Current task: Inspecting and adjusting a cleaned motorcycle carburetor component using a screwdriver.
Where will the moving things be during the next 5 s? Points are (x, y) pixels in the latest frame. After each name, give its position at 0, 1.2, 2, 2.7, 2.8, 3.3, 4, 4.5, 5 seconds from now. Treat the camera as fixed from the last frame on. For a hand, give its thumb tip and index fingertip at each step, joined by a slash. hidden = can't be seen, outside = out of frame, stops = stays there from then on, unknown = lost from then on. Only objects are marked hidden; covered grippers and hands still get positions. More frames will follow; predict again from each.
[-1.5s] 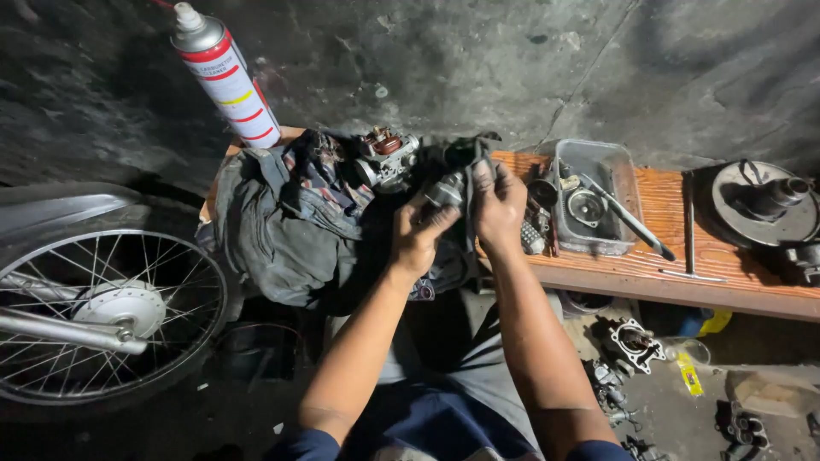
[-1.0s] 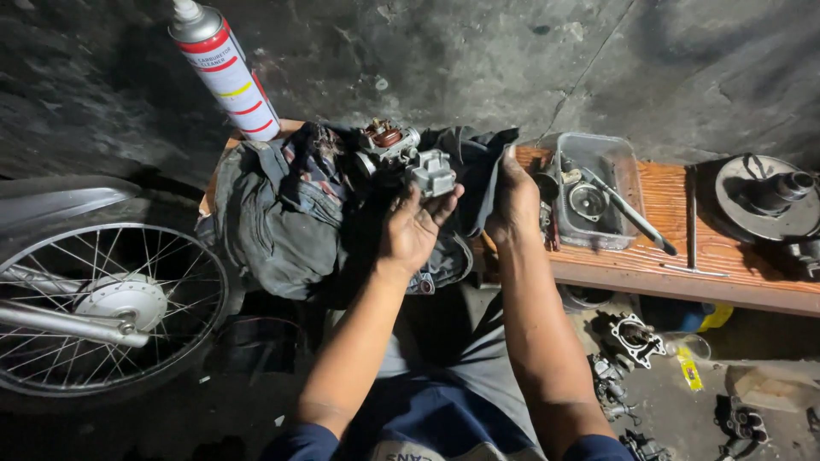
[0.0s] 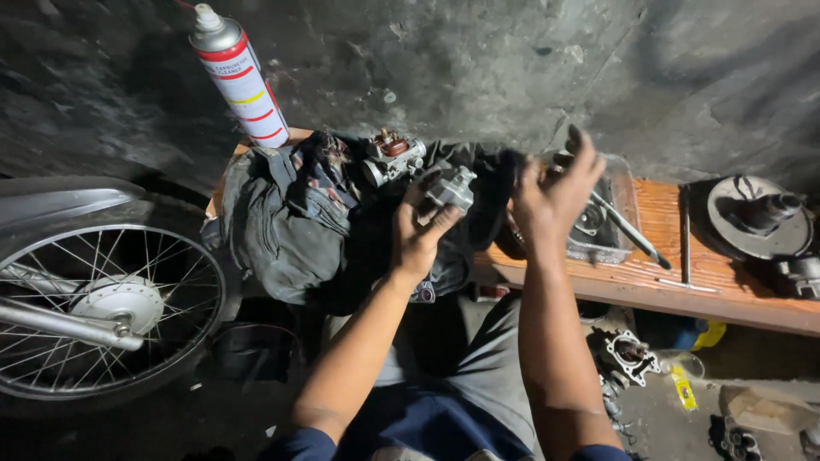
silver carburetor float bowl: (450, 190) (491, 181) (504, 207) (494, 212) (497, 207) (534, 202) (517, 200) (480, 205) (477, 210)
dark blue-grey cloth rag: (455, 220) (439, 218) (436, 223) (434, 225) (437, 223) (449, 215) (452, 215) (445, 214) (451, 220)
left hand: (467, 208)/(449, 172) (446, 252)/(443, 223) (421, 246)/(410, 234) (437, 250)/(417, 236) (446, 247)/(420, 234) (457, 241)/(433, 222) (426, 208)/(422, 196) (436, 211)/(438, 199) (445, 209)/(453, 186)
right hand: (529, 165)/(573, 125) (531, 183)/(506, 175) (536, 208)/(509, 193) (528, 221)/(509, 199) (529, 225)/(515, 203) (568, 218)/(559, 201) (535, 214)/(534, 181) (489, 217)/(492, 188) (484, 225)/(484, 194)

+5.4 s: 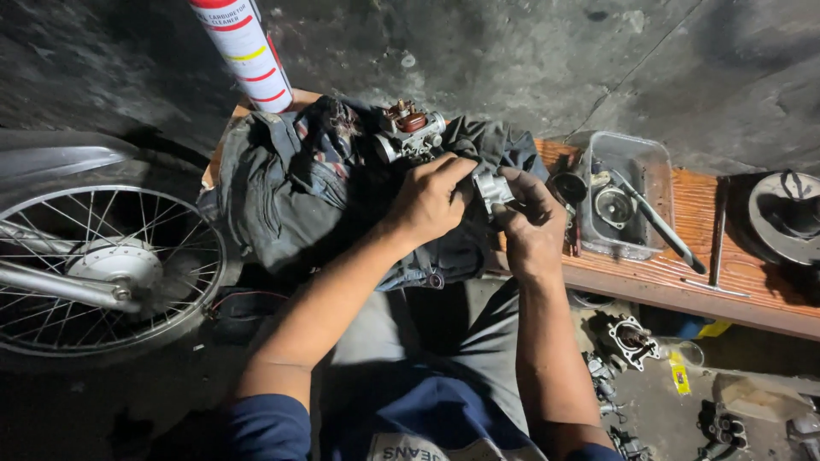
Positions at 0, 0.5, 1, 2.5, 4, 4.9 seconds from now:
silver carburetor float bowl: (492, 190) (504, 176) (508, 181) (505, 167) (514, 183) (501, 182)
left hand: (461, 183)/(482, 175) (479, 180)/(475, 143) (496, 204)/(495, 186) (486, 194)/(484, 185) (498, 204)/(489, 198) (474, 184)/(473, 182)
right hand: (497, 207)/(506, 174) (527, 185)/(513, 162) (526, 184)/(517, 173) (505, 180)/(521, 150) (520, 178)/(526, 163) (502, 190)/(517, 168)

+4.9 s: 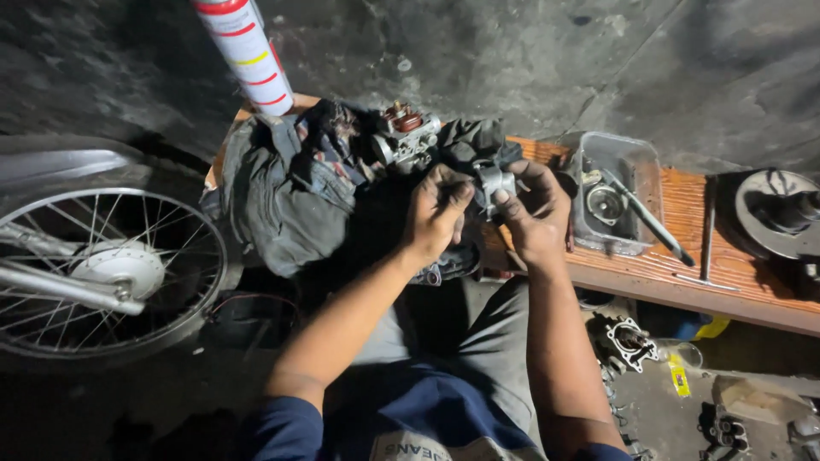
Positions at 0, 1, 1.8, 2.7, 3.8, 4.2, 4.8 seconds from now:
silver carburetor float bowl: (496, 184) (515, 179) (500, 185) (494, 191) (507, 181) (510, 173) (534, 158)
dark blue-grey cloth rag: (469, 195) (475, 197) (474, 202) (471, 208) (472, 201) (471, 198) (430, 220)
left hand: (469, 187)/(469, 185) (488, 193)/(479, 186) (483, 190)/(484, 190) (476, 188)/(476, 194) (486, 199)/(479, 191) (468, 215)/(469, 195) (424, 166)/(370, 109)
right hand: (497, 192)/(512, 170) (508, 185)/(531, 170) (495, 189)/(520, 173) (490, 196)/(509, 185) (502, 187)/(523, 179) (523, 170)/(536, 167) (566, 159)/(558, 149)

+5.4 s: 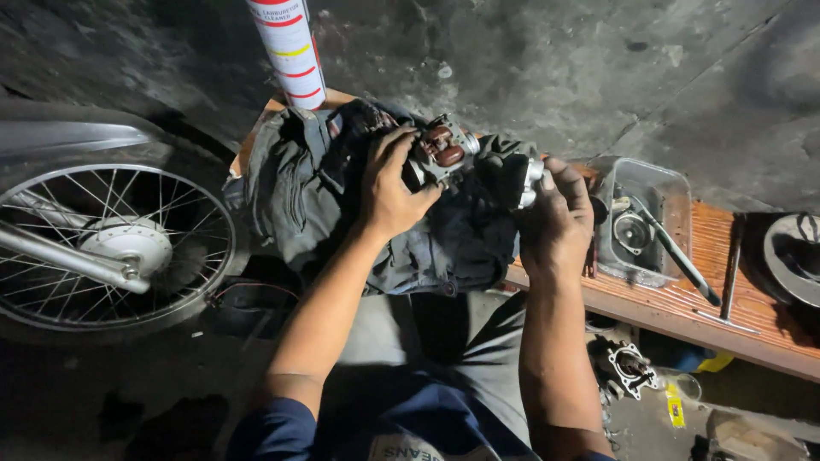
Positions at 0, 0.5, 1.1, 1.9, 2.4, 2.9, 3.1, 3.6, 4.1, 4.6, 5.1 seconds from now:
silver carburetor float bowl: (525, 182) (533, 184) (543, 173) (523, 158) (524, 145) (490, 144) (462, 154) (443, 165) (459, 150) (451, 163) (448, 168)
metal carburetor body: (443, 150) (449, 166) (449, 165) (447, 163) (450, 167) (454, 167) (448, 168) (443, 173) stops
left hand: (436, 182)/(421, 139) (436, 190)/(434, 147) (437, 189)/(433, 145) (435, 189)/(430, 143) (437, 191)/(435, 145) (441, 188)/(445, 134) (440, 186)/(442, 136) (442, 189)/(436, 136) (441, 186)/(444, 139) (443, 187)/(441, 142) (450, 190)/(446, 135)
right hand: (548, 180)/(551, 164) (562, 185)/(551, 175) (580, 166)/(556, 154) (557, 152)/(541, 130) (566, 131)/(540, 110) (488, 163)/(501, 120) (462, 183)/(470, 136) (445, 179)/(450, 153) (463, 169)/(468, 136) (454, 177)/(458, 153) (456, 185)/(449, 163)

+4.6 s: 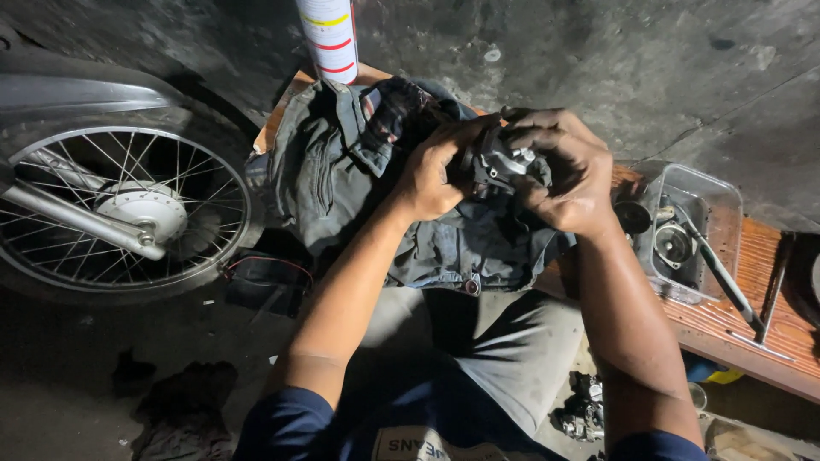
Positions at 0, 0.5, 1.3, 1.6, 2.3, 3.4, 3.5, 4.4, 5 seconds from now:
silver carburetor float bowl: (507, 159) (503, 164) (512, 166) (511, 168) (506, 187) (507, 182) (507, 182) (459, 154) (476, 191)
metal carburetor body: (489, 166) (489, 167) (504, 167) (505, 166) (501, 179) (505, 173) (505, 173) (471, 150) (473, 185)
dark blue-grey cloth rag: (484, 230) (484, 230) (484, 230) (484, 230) (484, 230) (520, 219) (520, 218) (502, 213) (503, 208)
left hand: (489, 182)/(495, 134) (494, 186)/(499, 126) (509, 173)/(503, 134) (516, 183)/(501, 143) (516, 215)/(489, 140) (522, 216)/(496, 141) (522, 213)/(495, 140) (461, 169)/(439, 110) (495, 200)/(459, 139)
right hand: (509, 176)/(516, 149) (508, 184)/(505, 159) (513, 193)/(538, 149) (513, 200)/(544, 155) (512, 214)/(543, 174) (564, 181)/(569, 178) (572, 188)/(584, 173) (585, 212)/(577, 220) (516, 198)/(528, 186)

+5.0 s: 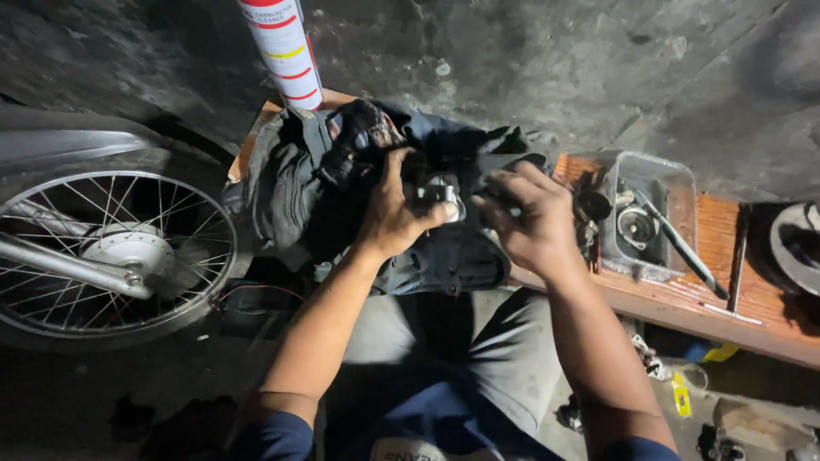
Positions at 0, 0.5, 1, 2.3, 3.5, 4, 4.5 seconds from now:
silver carburetor float bowl: (442, 199) (444, 198) (444, 189) (448, 192) (452, 188) (447, 187) (442, 180)
metal carburetor body: (438, 193) (440, 191) (443, 181) stops
left hand: (459, 205)/(422, 153) (456, 211)/(421, 161) (458, 203)/(421, 157) (462, 205)/(430, 160) (462, 200)/(429, 159) (459, 195)/(427, 157) (447, 182)/(426, 154)
right hand: (476, 201)/(485, 189) (472, 175)/(509, 134) (464, 194)/(478, 197) (482, 199)/(479, 179) (482, 200)/(485, 192) (469, 224)/(469, 216) (466, 227)/(468, 206)

